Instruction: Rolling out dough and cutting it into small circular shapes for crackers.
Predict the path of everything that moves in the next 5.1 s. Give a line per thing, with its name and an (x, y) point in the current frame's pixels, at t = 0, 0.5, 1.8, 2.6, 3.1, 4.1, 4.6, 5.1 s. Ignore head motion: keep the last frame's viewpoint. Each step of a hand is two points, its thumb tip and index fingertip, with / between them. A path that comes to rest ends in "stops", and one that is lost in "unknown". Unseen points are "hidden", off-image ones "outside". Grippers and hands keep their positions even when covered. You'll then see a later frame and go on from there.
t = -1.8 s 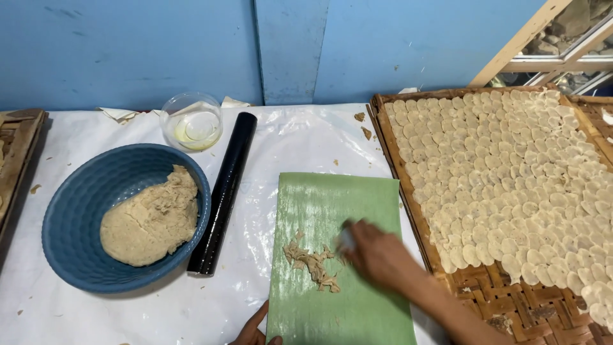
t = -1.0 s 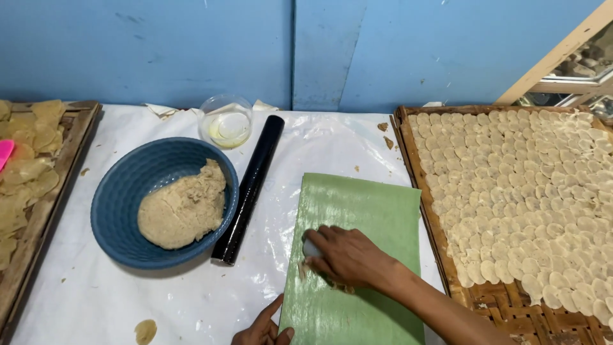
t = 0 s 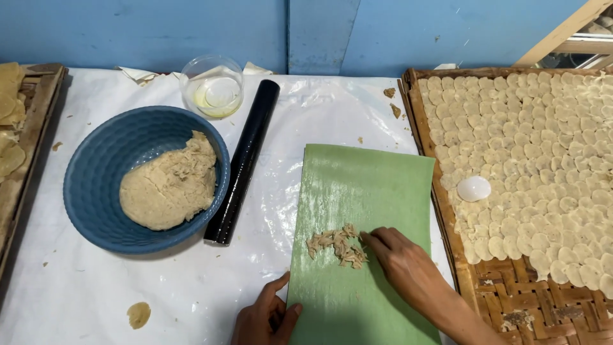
black rolling pin: (243, 161) (243, 161) (243, 161) (243, 161) (252, 166) (342, 243) (343, 226) (340, 224)
clump of dough scraps: (337, 245) (333, 246) (333, 229) (348, 240) (346, 245) stops
left hand: (295, 312)/(286, 280) (297, 313)/(287, 278) (295, 315)/(285, 279) (272, 283)/(261, 260) (255, 232)/(232, 202) (314, 263)/(309, 229) (317, 211)/(299, 181) (313, 242)/(312, 213)
right hand: (376, 251)/(365, 232) (352, 245)/(346, 235) (345, 237)/(342, 217) (360, 240)/(365, 229) (391, 213)/(378, 192) (364, 223)/(362, 190) (359, 180)/(368, 146) (358, 178)/(369, 148)

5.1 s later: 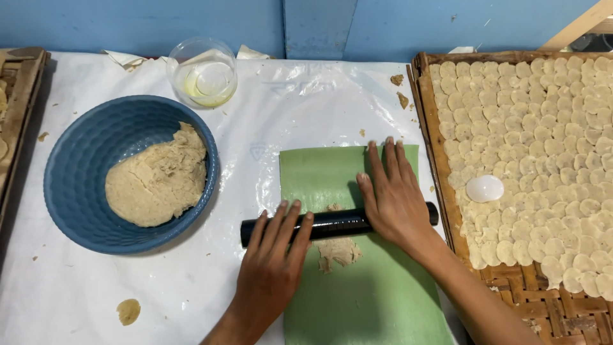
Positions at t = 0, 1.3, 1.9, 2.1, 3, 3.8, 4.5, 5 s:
black rolling pin: (340, 223) (345, 265) (347, 264) (342, 229) (340, 222) (342, 208) (340, 216) (335, 178)
clump of dough scraps: (337, 247) (329, 236) (332, 251) stops
left hand: (309, 245)/(308, 214) (314, 282)/(306, 255) (313, 282)/(306, 254) (307, 250)/(305, 219) (316, 227)/(299, 194) (321, 191)/(298, 159) (323, 227)/(303, 187) (317, 138)/(294, 112)
right hand: (361, 177)/(375, 143) (345, 217)/(338, 201) (368, 232)/(352, 219) (365, 204)/(365, 194) (362, 196)/(365, 158) (359, 163)/(373, 130) (351, 216)/(355, 179) (353, 120)/(361, 101)

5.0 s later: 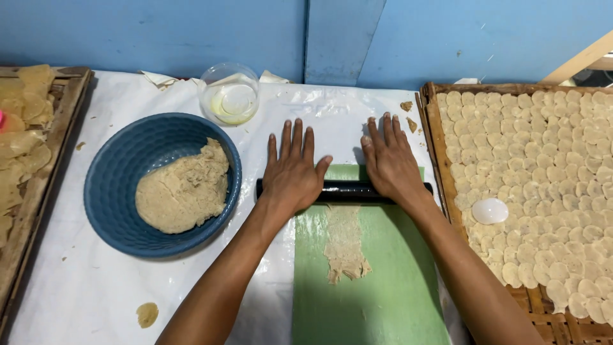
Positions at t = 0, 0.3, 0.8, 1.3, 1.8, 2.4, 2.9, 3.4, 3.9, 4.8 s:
black rolling pin: (344, 191) (340, 188) (341, 222) (341, 238) (347, 238) (299, 160) (292, 163) (249, 170) (249, 172) (267, 160)
left hand: (330, 152)/(308, 128) (320, 189)/(315, 167) (305, 241)/(305, 224) (299, 248)/(305, 231) (308, 250)/(307, 239) (285, 227)/(259, 216) (281, 230)/(264, 218) (261, 248)/(237, 230) (264, 242)/(241, 225) (274, 221)/(257, 191)
right hand: (363, 136)/(370, 119) (354, 142)/(355, 153) (357, 196)/(363, 170) (362, 190)/(364, 161) (334, 251)/(328, 237) (343, 204)/(339, 193) (344, 209)/(338, 191) (251, 137)/(253, 117) (215, 98)/(219, 86) (304, 137)/(298, 123)

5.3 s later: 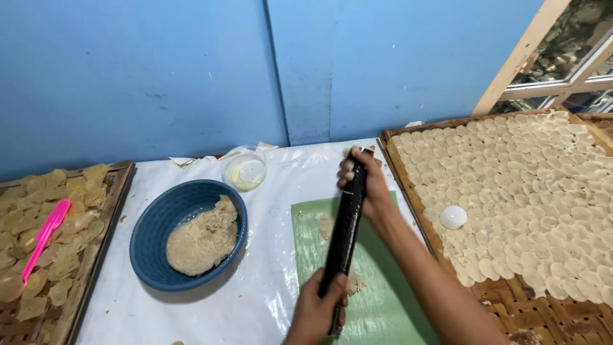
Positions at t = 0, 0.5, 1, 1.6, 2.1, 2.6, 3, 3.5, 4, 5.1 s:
black rolling pin: (346, 230) (350, 211) (301, 172) (310, 174) (319, 291) (319, 291) (319, 269) (326, 293) (318, 248) (326, 267)
left hand: (340, 274)/(343, 277) (312, 242)/(332, 250) (322, 160)/(304, 158) (325, 181)/(311, 184) (342, 296)/(334, 267) (338, 300)/(325, 263) (332, 254)/(313, 223) (313, 319)/(316, 281) (314, 217)/(296, 198) (328, 274)/(306, 246)
right hand: (351, 154)/(345, 158) (344, 174)/(342, 172) (307, 250)/(319, 247) (345, 257)/(348, 268) (357, 264)/(361, 241) (364, 280)/(363, 246) (356, 237)/(361, 209) (363, 295)/(362, 259) (340, 207)/(345, 187) (356, 262)/(358, 228)

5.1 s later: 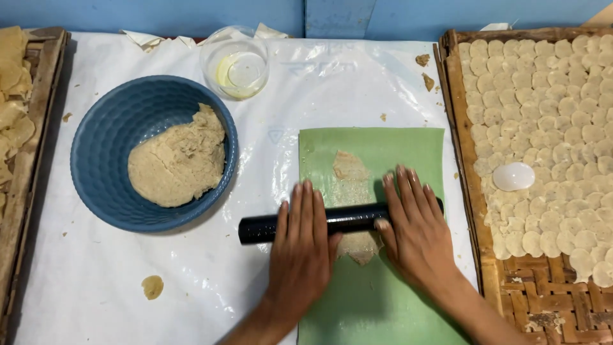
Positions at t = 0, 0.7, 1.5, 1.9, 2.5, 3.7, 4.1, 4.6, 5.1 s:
black rolling pin: (340, 219) (335, 240) (340, 205) (347, 194) (354, 259) (337, 165) (341, 177) (334, 170) (338, 191)
green plastic mat: (375, 235) (375, 235) (362, 190) (368, 193) (368, 193) (382, 221) (376, 228) (367, 228) (367, 228)
left hand: (342, 230)/(319, 192) (321, 220)/(301, 184) (313, 224)/(318, 196) (334, 181)/(316, 150) (330, 297)/(329, 273) (314, 183)/(312, 153) (330, 216)/(322, 176) (331, 180)/(304, 141) (339, 218)/(308, 172)
right hand: (378, 218)/(389, 176) (371, 211)/(381, 169) (363, 317)/(372, 253) (372, 162)/(387, 121) (396, 312)/(405, 269) (404, 307)/(408, 303) (401, 299)/(402, 271) (354, 153)/(356, 118) (363, 196)/(369, 154)

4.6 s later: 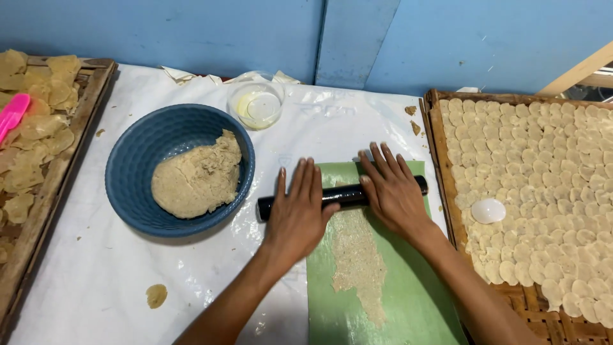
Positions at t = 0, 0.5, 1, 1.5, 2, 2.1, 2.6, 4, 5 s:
black rolling pin: (343, 196) (346, 215) (341, 210) (340, 177) (336, 176) (335, 179) (328, 183) stops
small lump of dough: hidden hidden hidden hidden hidden hidden hidden (232, 147) (311, 125)
left hand: (340, 205)/(316, 170) (347, 240)/(320, 196) (337, 219)/(317, 181) (333, 155)/(306, 127) (326, 196)/(319, 164) (326, 200)/(318, 169) (319, 194)/(308, 192) (322, 196)/(309, 173) (324, 200)/(311, 176)
right hand: (361, 181)/(362, 153) (369, 220)/(374, 183) (360, 209)/(366, 175) (359, 133)/(368, 113) (374, 111)/(375, 100) (361, 113)/(362, 100) (226, 147)/(216, 134) (248, 163)/(221, 135) (314, 132)/(314, 114)

